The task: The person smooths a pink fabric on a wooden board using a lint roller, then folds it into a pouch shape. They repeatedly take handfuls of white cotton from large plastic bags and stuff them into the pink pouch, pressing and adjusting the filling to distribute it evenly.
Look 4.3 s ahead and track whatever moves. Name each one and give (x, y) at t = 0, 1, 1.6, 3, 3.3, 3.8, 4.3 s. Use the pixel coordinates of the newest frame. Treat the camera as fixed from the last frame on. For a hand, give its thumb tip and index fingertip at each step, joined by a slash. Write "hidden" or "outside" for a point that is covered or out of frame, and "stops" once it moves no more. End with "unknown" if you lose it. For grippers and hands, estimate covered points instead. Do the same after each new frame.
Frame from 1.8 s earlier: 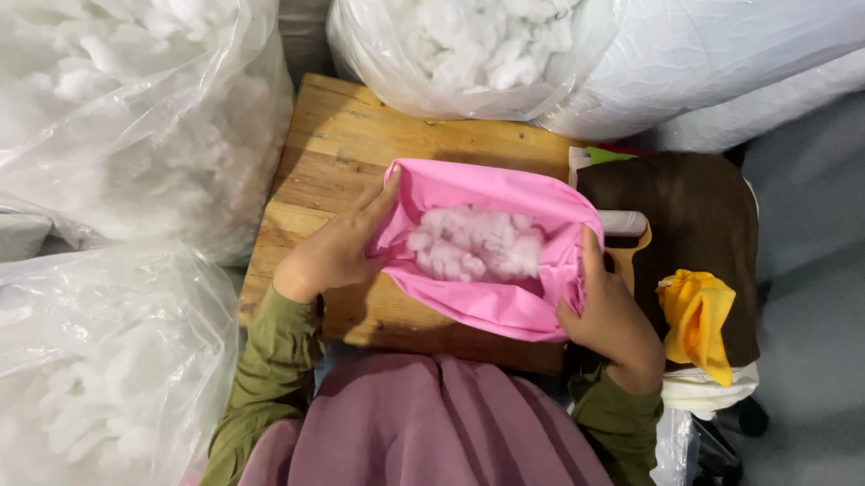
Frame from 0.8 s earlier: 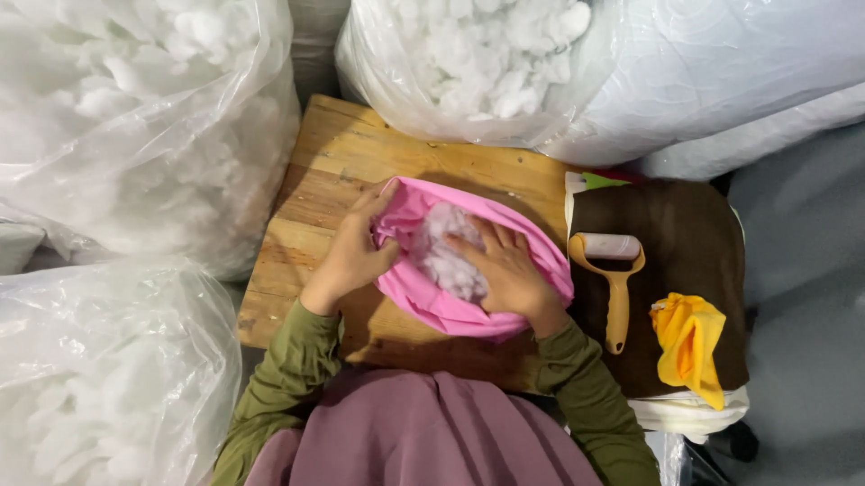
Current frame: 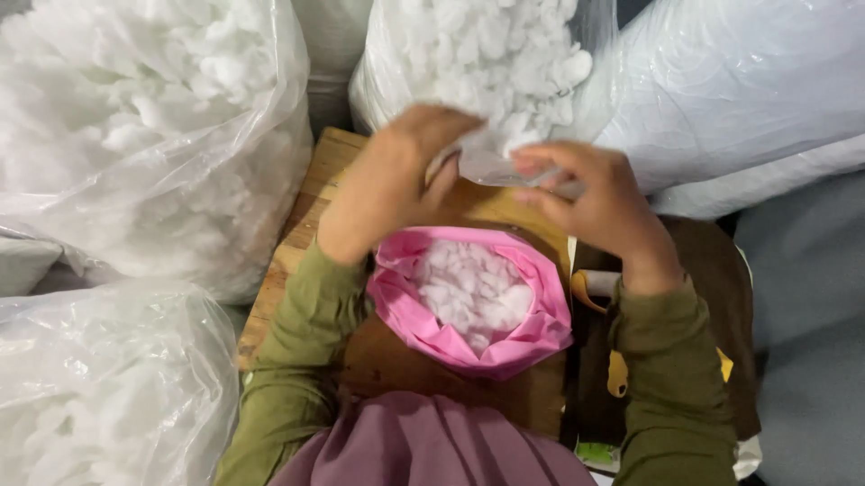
handful of white cotton: hidden (575, 2) (537, 313) (480, 306) (480, 306) (478, 303) (516, 303)
left hand: (451, 160)/(482, 124) (557, 17)/outside (547, 357)/(579, 285) (453, 316)/(477, 294) (449, 296)/(460, 293) (449, 288)/(469, 275) (462, 292)/(490, 277)
right hand: (516, 196)/(514, 153) outside (534, 337)/(559, 314) (496, 334)/(486, 312) (505, 330)/(498, 287) (491, 305)/(490, 283) (411, 330)/(411, 327)

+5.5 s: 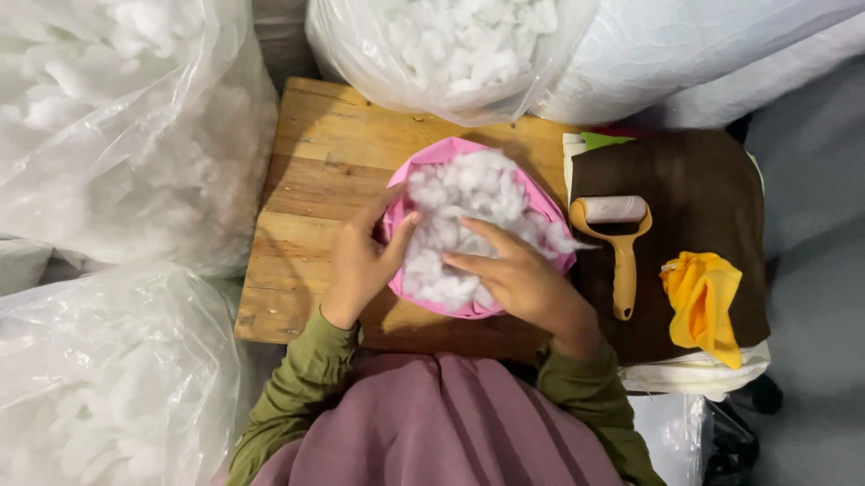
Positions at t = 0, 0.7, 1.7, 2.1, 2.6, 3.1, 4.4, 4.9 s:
pink fabric pouch: (473, 227) (483, 229) (482, 241) (487, 242) (504, 244) (488, 253) (474, 255) (479, 256)
left hand: (417, 219)/(405, 186) (479, 269)/(500, 249) (418, 283)/(450, 214) (413, 238)/(422, 222) (397, 243)/(383, 196) (382, 216)/(381, 197) (451, 282)/(470, 233) (388, 252)/(394, 278)
right hand: (482, 274)/(445, 261) (609, 249)/(611, 222) (496, 268)/(489, 236) (513, 252)/(512, 228) (423, 277)/(411, 244) (513, 260)/(502, 238) (490, 277)/(473, 242) (582, 237)/(561, 225)

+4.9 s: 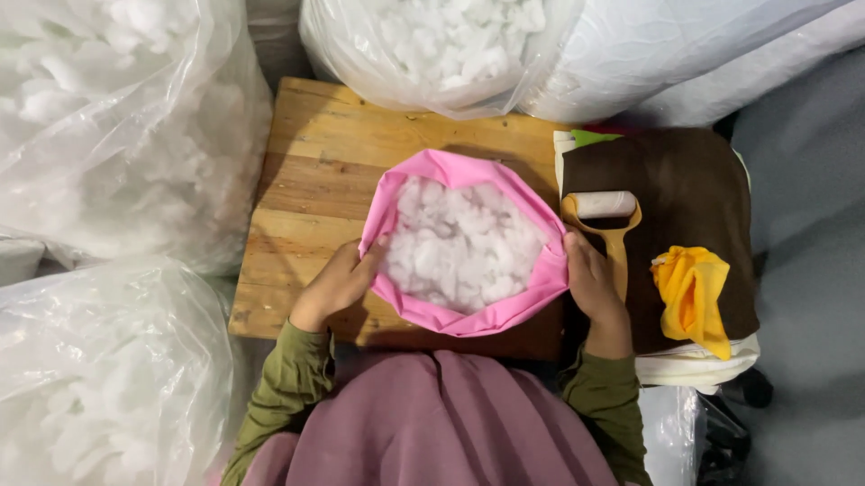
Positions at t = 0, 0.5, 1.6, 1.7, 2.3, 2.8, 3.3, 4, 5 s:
pink fabric pouch: (464, 243) (451, 226) (480, 211) (478, 222) (473, 240) (465, 240) (467, 237) (456, 249) (462, 206)
left hand: (380, 248)/(386, 274) (318, 195)/(377, 206) (334, 207)/(328, 172) (366, 228)/(363, 195) (381, 228)/(374, 187) (344, 200)/(347, 171) (451, 275)/(455, 218) (375, 239)/(389, 219) (171, 120)/(37, 37)
right hand: (568, 231)/(549, 221) (567, 229)/(552, 223) (644, 231)/(644, 198) (628, 229)/(624, 200) (588, 254)/(583, 230) (594, 229)/(586, 201) (485, 259)/(471, 239) (492, 300)/(459, 234) (286, 128)/(239, 92)

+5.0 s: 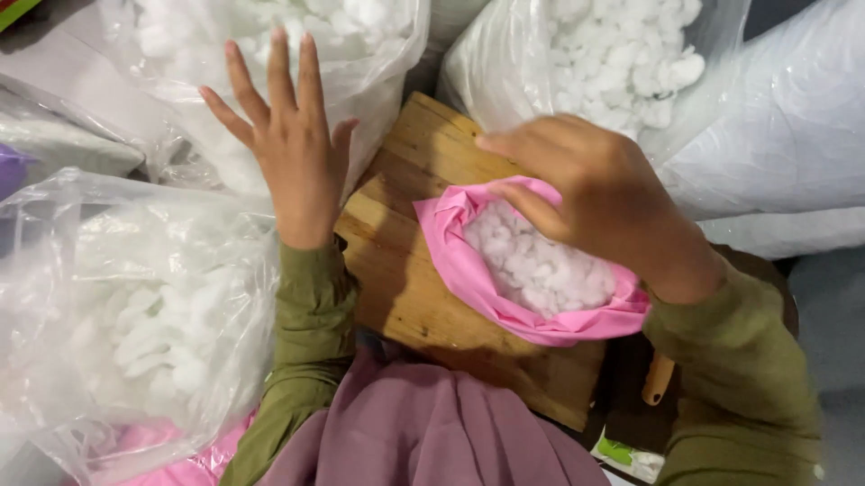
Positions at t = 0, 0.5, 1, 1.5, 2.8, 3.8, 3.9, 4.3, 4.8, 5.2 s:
handful of white cotton: hidden hidden (346, 114) (492, 150) (567, 299) (559, 235) (562, 233) (606, 233) (582, 235) (596, 241)
large clear plastic bag of cotton: (270, 88) (320, 67) (307, 91) stops
left hand: (355, 122)/(307, 32) (391, 202)/(393, 179) (349, 140)/(286, 90) (485, 280)/(388, 160) (553, 308)/(591, 261) (556, 225)/(579, 206) (565, 222)/(585, 200) (632, 215)/(609, 236) (587, 225)/(605, 205) (587, 241)/(615, 238)
right hand: (501, 181)/(484, 143) (280, 123)/(228, 36) (371, 146)/(379, 121) (530, 239)/(512, 170) (592, 306)/(570, 292) (588, 274)/(585, 257) (593, 286)/(577, 262) (572, 261)/(584, 257) (581, 258)/(587, 256) (574, 268)/(607, 242)

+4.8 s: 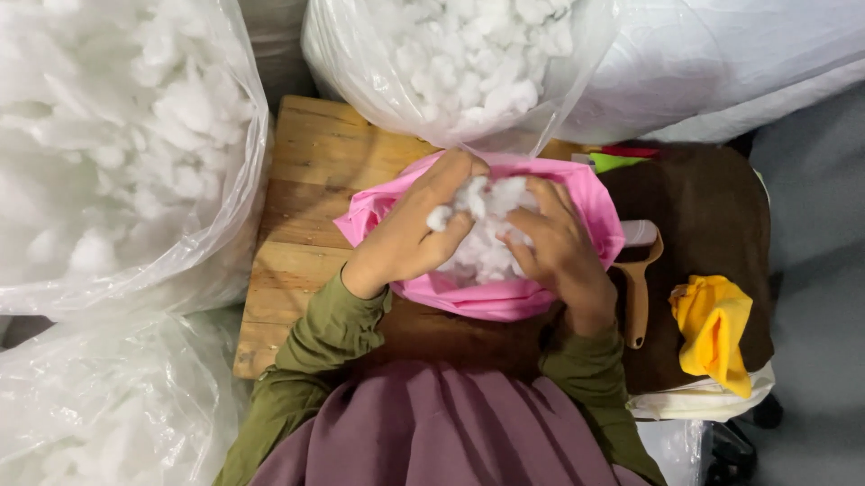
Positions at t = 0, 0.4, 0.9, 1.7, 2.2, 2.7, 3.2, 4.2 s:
pink fabric pouch: (484, 235) (484, 235) (484, 235) (484, 235) (479, 230) (485, 277) (494, 288) (516, 285)
handful of white cotton: (484, 216) (497, 222) (513, 219) (479, 235) hidden hidden hidden hidden
left hand: (473, 217)/(488, 186) (486, 227)/(513, 216) (472, 250)/(510, 212) (457, 245)/(460, 225) (473, 286)/(501, 222) (469, 314)/(504, 258) (413, 319)/(404, 259) (376, 331)/(405, 282)
right hand: (498, 235)/(508, 226) (487, 255)/(511, 219) (534, 245)/(534, 213) (469, 266)/(465, 249) (515, 262)/(498, 238) (533, 297)/(525, 270) (663, 286)/(652, 277) (676, 322)/(676, 260)

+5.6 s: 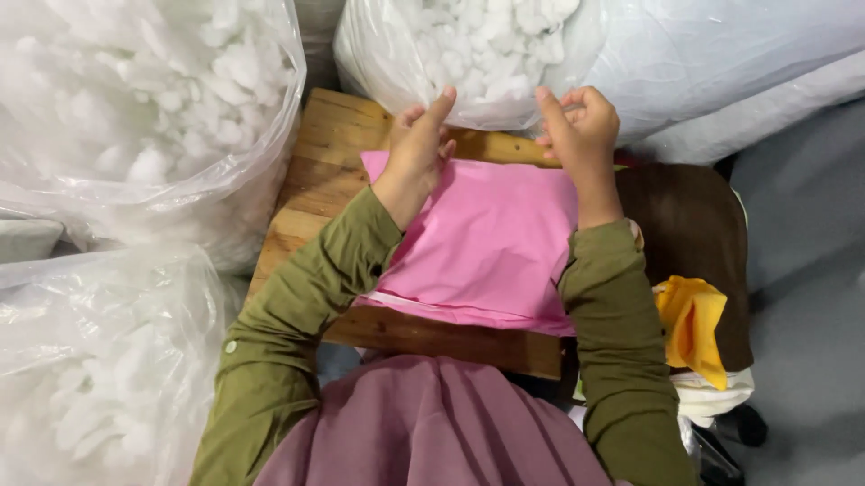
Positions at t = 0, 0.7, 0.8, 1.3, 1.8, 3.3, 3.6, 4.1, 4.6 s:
clear plastic bag of cotton: (470, 59) (457, 32) (458, 33) (451, 35) (456, 56) stops
left hand: (442, 94)/(430, 105) (391, 76)/(360, 68) (390, 74)/(370, 47) (359, 45)/(348, 5) (434, 137)/(402, 89) (474, 219)/(466, 179) (399, 182)/(364, 141) (463, 190)/(430, 154) (441, 192)/(404, 158)
right hand: (541, 95)/(558, 108) (566, 58)/(591, 34) (567, 47)/(594, 12) (580, 32)/(574, 19) (540, 139)/(547, 101) (506, 213)/(512, 183) (583, 218)/(585, 194) (510, 205)/(516, 178) (538, 217)/(544, 189)

